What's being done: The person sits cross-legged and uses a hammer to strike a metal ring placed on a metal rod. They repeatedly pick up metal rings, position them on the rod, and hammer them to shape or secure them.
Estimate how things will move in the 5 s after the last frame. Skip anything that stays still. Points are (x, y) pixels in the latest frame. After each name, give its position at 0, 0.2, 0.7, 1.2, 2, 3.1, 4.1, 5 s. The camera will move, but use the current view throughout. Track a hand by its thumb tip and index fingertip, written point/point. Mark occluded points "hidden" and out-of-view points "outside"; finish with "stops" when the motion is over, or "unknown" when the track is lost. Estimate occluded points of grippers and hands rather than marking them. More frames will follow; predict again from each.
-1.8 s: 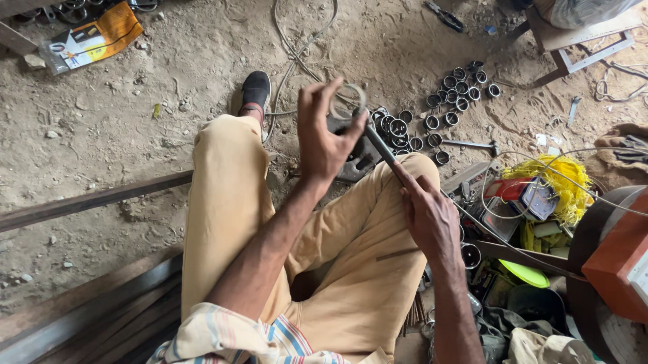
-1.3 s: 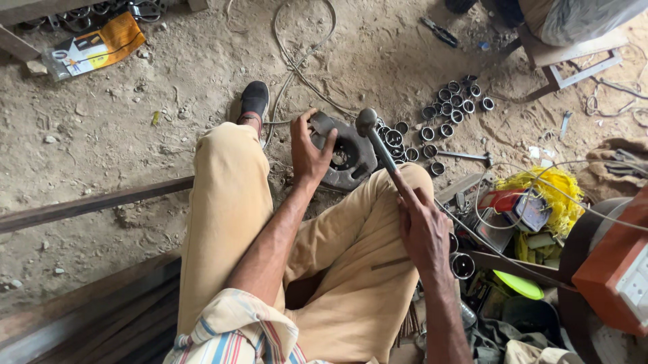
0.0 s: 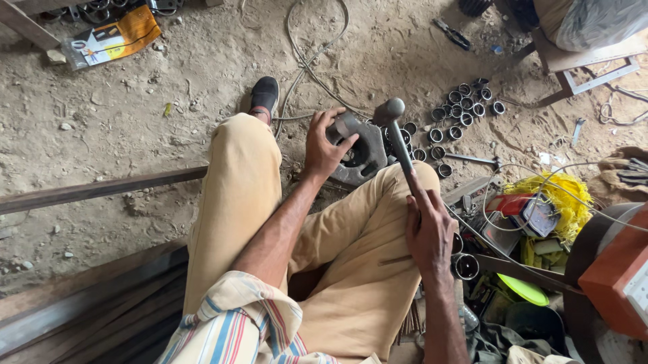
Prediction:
ball-peen hammer: (400, 148) (397, 146) (374, 149) (391, 145) (383, 148) (384, 146) (378, 149) (407, 145)
wide metal ring: (344, 126) (345, 127) (336, 132) (336, 119) (345, 113) (325, 113) (340, 120) (350, 125)
left hand: (359, 136)/(343, 109) (357, 140)/(337, 105) (355, 144)/(333, 106) (350, 126)/(329, 100) (359, 123)/(333, 89) (337, 111)/(320, 100) (348, 134)/(338, 101) (363, 139)/(343, 95)
right hand: (413, 197)/(413, 169) (410, 200)/(412, 170) (400, 199)/(394, 164) (406, 198)/(405, 164) (406, 199)/(396, 162) (406, 198)/(399, 160) (400, 181)/(406, 176) (412, 188)/(421, 156)

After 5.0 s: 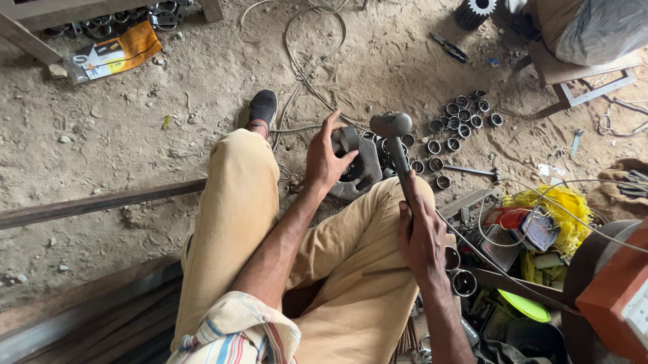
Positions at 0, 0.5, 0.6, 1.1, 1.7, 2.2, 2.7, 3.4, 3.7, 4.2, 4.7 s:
ball-peen hammer: (400, 161) (390, 159) (390, 162) (380, 160) (387, 160) (395, 162) (409, 160) (418, 164) (414, 166) (415, 170) (393, 161)
wide metal ring: (345, 140) (347, 141) (343, 140) (342, 119) (326, 117) (349, 140) stops
left hand: (358, 153)/(337, 110) (359, 154)/(342, 115) (357, 152)/(341, 115) (355, 125)/(337, 103) (342, 124)/(316, 102) (361, 153)/(342, 117) (362, 154)/(345, 117) (362, 151)/(343, 115) (361, 154)/(343, 115) (363, 156)/(338, 112) (365, 154)/(337, 110)
right hand: (406, 203)/(414, 172) (403, 200)/(404, 162) (403, 202)/(403, 166) (394, 198)/(393, 164) (399, 200)/(401, 166) (403, 204)/(408, 173) (410, 203)/(420, 173) (415, 205)/(431, 178) (413, 206)/(428, 179) (412, 208)/(427, 180) (403, 205)/(405, 171)

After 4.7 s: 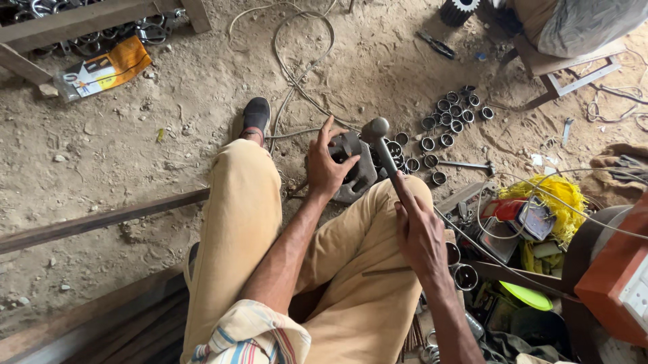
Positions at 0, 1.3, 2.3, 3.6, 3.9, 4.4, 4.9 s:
ball-peen hammer: (388, 162) (412, 168) (407, 158) (403, 160) (404, 161) (391, 165) (411, 155)
wide metal ring: (346, 146) (349, 148) (355, 135) (351, 147) stops
left hand: (360, 156)/(330, 114) (363, 161)/(334, 116) (341, 135)/(353, 115) (356, 154)/(345, 131) (362, 164)/(355, 133) (364, 160)/(343, 124) (363, 159)/(333, 115)
right hand: (401, 204)/(400, 171) (411, 206)/(424, 179) (409, 199)/(421, 169) (408, 201)/(417, 172) (408, 202)/(415, 173) (403, 205)/(401, 177) (415, 197)/(422, 165)

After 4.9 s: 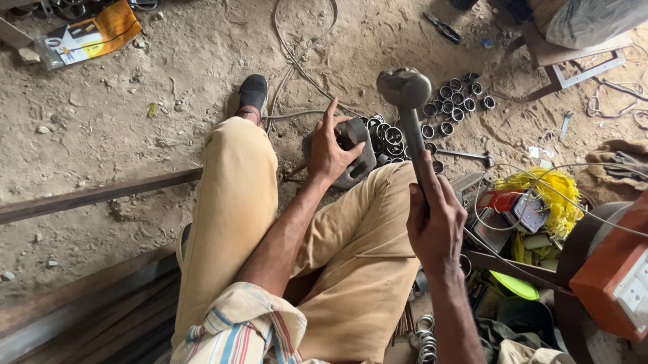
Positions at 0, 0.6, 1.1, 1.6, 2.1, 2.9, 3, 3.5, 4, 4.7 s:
ball-peen hammer: (415, 142) (406, 159) (411, 157) (411, 159) (408, 156) (403, 156) (401, 154) (379, 134) (406, 156) (415, 152)
wide metal ring: (351, 132) (347, 131) (312, 112) (322, 115) (343, 120) (342, 122) (345, 122) (342, 122) (343, 108) (355, 102)
left hand: (363, 144)/(334, 96) (362, 141)/(347, 115) (321, 114)/(315, 104) (329, 117)/(321, 106) (321, 106)/(373, 102) (358, 132)/(342, 98) (357, 135)/(340, 95) (356, 135)/(325, 88) (359, 115)/(333, 84) (370, 117)/(344, 78)
right hand: (416, 185)/(426, 153) (405, 203)/(417, 174) (409, 198)/(423, 170) (406, 200)/(421, 171) (407, 196)/(421, 168) (404, 198)/(414, 169) (403, 195)/(411, 164) (389, 179)/(388, 146) (407, 193)/(416, 164) (410, 191)/(425, 163)

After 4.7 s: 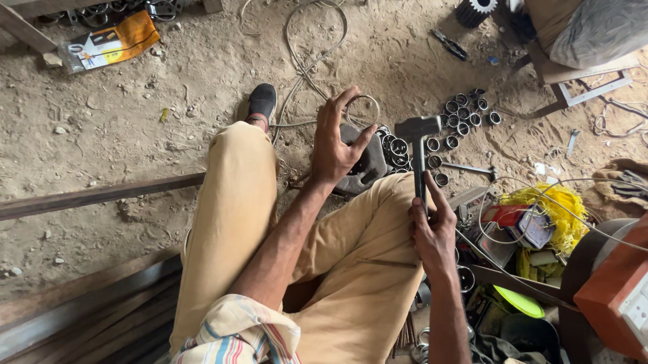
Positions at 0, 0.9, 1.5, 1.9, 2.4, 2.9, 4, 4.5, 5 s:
ball-peen hammer: (419, 162) (416, 161) (388, 138) (410, 160) (428, 162) (427, 160) (381, 140) (401, 174) (407, 169)
wide metal ring: (361, 111) (344, 129) (344, 130) (343, 125) (350, 114) (353, 115) (344, 131) (363, 119) (383, 142)
left hand: (376, 126)/(352, 88) (359, 135)/(343, 113) (357, 142)/(336, 107) (356, 132)/(340, 110) (363, 126)/(345, 94) (365, 128)/(346, 101) (357, 145)/(331, 98) (369, 135)/(361, 107) (364, 153)/(388, 120)
right hand: (414, 201)/(429, 174) (411, 202)/(428, 173) (393, 183)/(395, 151) (411, 205)/(420, 175) (419, 199)/(437, 173) (418, 198)/(437, 173) (388, 188)/(393, 154) (404, 206)/(410, 181) (408, 200)/(416, 175)

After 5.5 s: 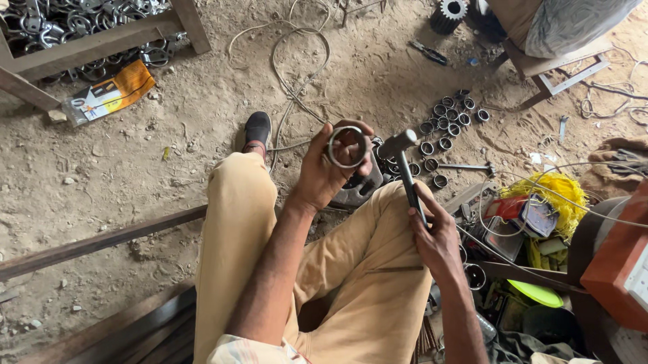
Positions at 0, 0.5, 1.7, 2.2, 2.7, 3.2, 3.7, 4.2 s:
ball-peen hammer: (407, 177) (405, 176) (380, 184) (379, 181) (379, 179) (396, 173) (409, 165) (405, 170)
wide metal ring: (347, 148) (338, 146) (307, 149) (311, 148) (318, 145) (325, 140) (321, 146) (317, 146)
left hand: (326, 122)/(369, 133) (321, 120)/(353, 131) (302, 133)/(305, 132) (312, 131)/(311, 131) (308, 138)/(320, 142) (310, 135)/(327, 134) (313, 139)/(323, 146) (305, 136)/(322, 148)
right hand: (411, 210)/(417, 185) (409, 211)/(417, 186) (396, 211)/(395, 188) (397, 210)/(397, 187) (398, 208)/(399, 189) (404, 210)/(410, 184) (415, 206)/(422, 181) (410, 209)/(419, 183)

